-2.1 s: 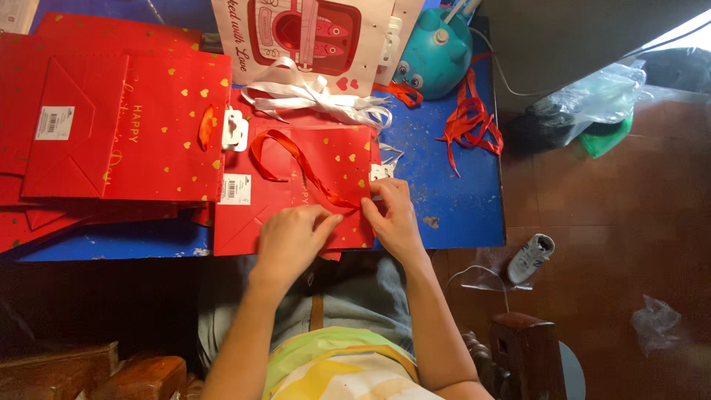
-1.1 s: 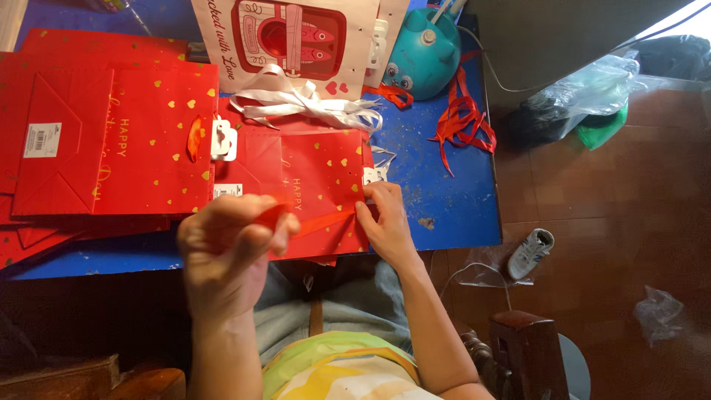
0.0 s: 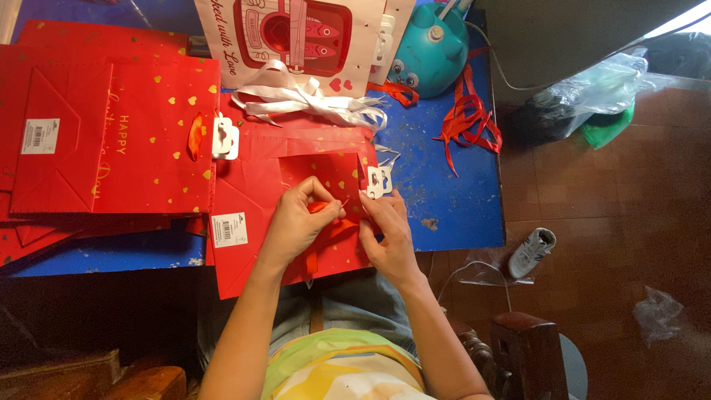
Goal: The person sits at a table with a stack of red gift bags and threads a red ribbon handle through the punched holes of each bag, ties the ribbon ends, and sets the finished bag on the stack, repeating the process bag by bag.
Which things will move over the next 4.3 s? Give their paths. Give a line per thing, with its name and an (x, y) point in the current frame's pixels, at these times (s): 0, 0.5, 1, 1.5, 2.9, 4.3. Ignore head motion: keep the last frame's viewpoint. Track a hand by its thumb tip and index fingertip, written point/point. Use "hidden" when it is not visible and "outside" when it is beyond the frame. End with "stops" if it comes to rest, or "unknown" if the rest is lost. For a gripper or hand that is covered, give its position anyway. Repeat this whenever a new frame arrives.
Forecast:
red satin ribbon: (331, 228) (330, 230) (332, 230) (335, 229) (339, 207) (340, 201)
left hand: (340, 202)/(331, 205) (338, 195)/(333, 197) (339, 190)/(334, 193) (336, 189)/(338, 188) (345, 195)/(331, 195) (345, 193)/(337, 185)
right hand: (363, 223)/(360, 196) (363, 235)/(353, 202) (352, 200)/(350, 194) (366, 192)/(363, 182) (358, 191)/(355, 190) (352, 199)/(351, 185)

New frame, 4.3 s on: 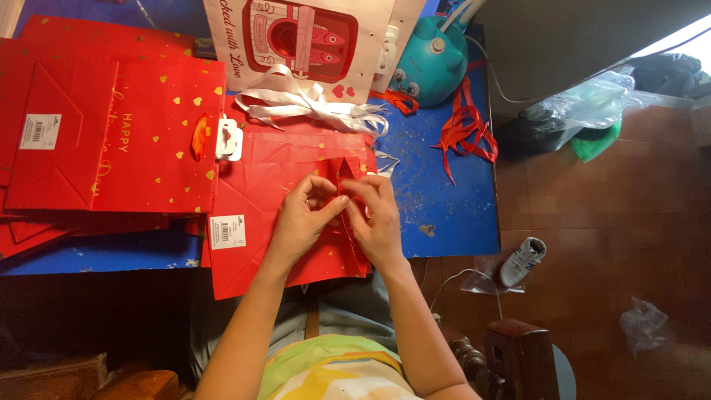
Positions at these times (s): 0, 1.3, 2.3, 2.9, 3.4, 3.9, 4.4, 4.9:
red gift bag with gold hearts: (284, 228) (286, 227) (288, 228) (233, 276) (222, 269) (221, 270) (293, 255) (275, 215)
red satin ribbon: (338, 206) (362, 185) (334, 198) (302, 307) (317, 303) (333, 300) (351, 296) hidden
left hand: (343, 198)/(335, 189) (361, 207)/(337, 174) (333, 240)/(316, 197) (308, 206)/(304, 199) (307, 196)/(306, 189) (301, 199)/(300, 191) (280, 244)/(276, 242) (298, 248)/(296, 240)
right hand: (350, 204)/(350, 190) (416, 195)/(411, 177) (382, 223)/(401, 191) (344, 245)/(326, 232) (318, 276)/(324, 261) (301, 299)/(310, 270) (381, 276)/(361, 261) (360, 256)/(344, 246)

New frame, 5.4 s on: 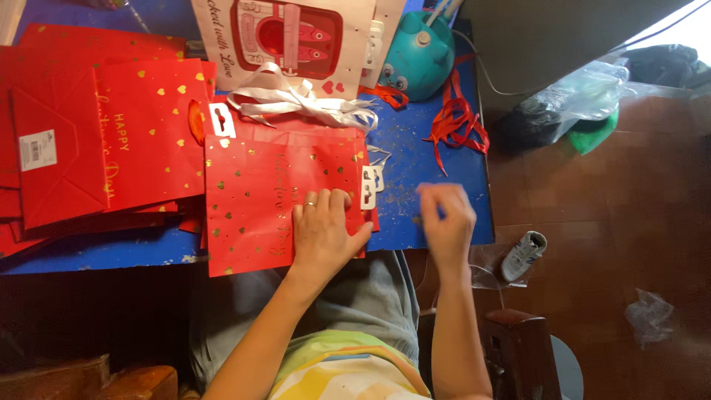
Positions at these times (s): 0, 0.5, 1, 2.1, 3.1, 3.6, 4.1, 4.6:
red gift bag with gold hearts: (283, 202) (276, 194) (273, 193) stops
red satin ribbon: hidden (415, 138) (393, 156) (385, 176) (382, 189) (343, 214) (330, 217) (308, 202)
left hand: (368, 226)/(346, 202) (354, 226)/(334, 206) (327, 220)/(325, 215) (305, 201)/(305, 201) (331, 216)/(325, 214) (336, 221)/(330, 207) (318, 208)/(317, 204) (333, 221)/(324, 215)
right hand: (425, 195)/(423, 192) (401, 189)/(402, 185) (350, 217)/(349, 212) (346, 224)/(345, 209) (351, 218)/(348, 203) (353, 222)/(355, 214) (352, 223)/(351, 209) (356, 221)/(352, 206)

